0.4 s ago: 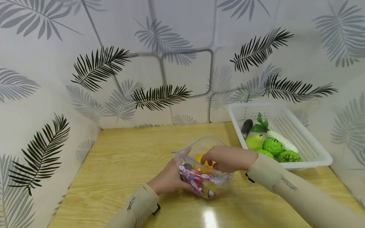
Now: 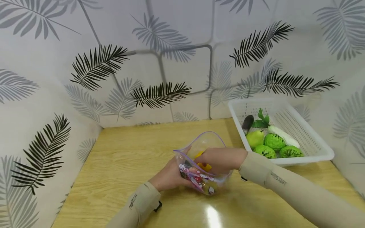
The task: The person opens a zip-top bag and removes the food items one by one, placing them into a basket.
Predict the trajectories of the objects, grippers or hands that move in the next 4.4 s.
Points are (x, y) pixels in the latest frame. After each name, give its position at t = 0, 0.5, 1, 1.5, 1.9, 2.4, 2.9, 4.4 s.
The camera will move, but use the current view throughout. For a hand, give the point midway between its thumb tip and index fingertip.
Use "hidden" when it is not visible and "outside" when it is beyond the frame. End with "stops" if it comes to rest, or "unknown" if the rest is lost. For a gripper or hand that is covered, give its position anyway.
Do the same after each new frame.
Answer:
red apple: (194, 174) (198, 171) (201, 165) (243, 133) (259, 143) (256, 145) hidden (255, 145)
yellow-green mango: (210, 186) (210, 186) (210, 186) (210, 186) (210, 186) (210, 186) (210, 186) (209, 177)
left hand: (193, 160) (194, 171) (194, 164) (192, 161) (193, 162) (193, 162) (193, 162) (194, 167)
right hand: (202, 167) (198, 169) (201, 161) (241, 133) (256, 142) (252, 140) (225, 146) (211, 173)

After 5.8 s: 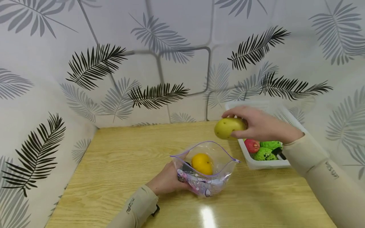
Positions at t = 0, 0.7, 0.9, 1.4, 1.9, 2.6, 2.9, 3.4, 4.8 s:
yellow-green mango: (230, 128) (257, 122) (257, 125) (265, 120) stops
dark avocado: (185, 172) (185, 172) (185, 172) (185, 172) (185, 172) (185, 172) (185, 173) (185, 172) (240, 121)
right hand: (224, 127) (249, 119) (251, 120) (243, 121) (206, 155) (187, 166) (187, 163) (186, 163) (238, 121)

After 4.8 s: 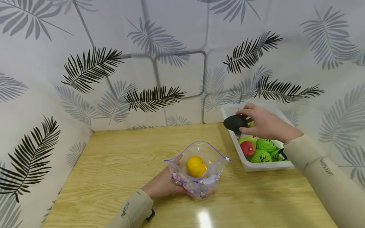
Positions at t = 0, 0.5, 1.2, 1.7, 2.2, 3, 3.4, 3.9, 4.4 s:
dark avocado: (236, 123) (249, 126) (250, 132) (252, 132) (255, 133) stops
right hand: (234, 123) (245, 124) (247, 129) (229, 130) (198, 162) (192, 167) (191, 166) (191, 167) (192, 170)

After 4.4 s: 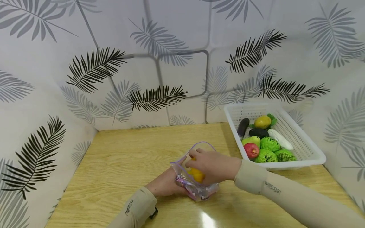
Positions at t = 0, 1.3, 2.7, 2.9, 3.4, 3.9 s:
clear printed zip-top bag: (196, 175) (201, 173) (196, 155) (195, 151) (192, 146) (193, 146)
yellow bell pepper: (197, 172) (250, 127) stops
left hand: (192, 171) (189, 168) (187, 155) (183, 150) (176, 140) unknown
right hand: (194, 170) (244, 126) (239, 135) (238, 137) (238, 140) unknown

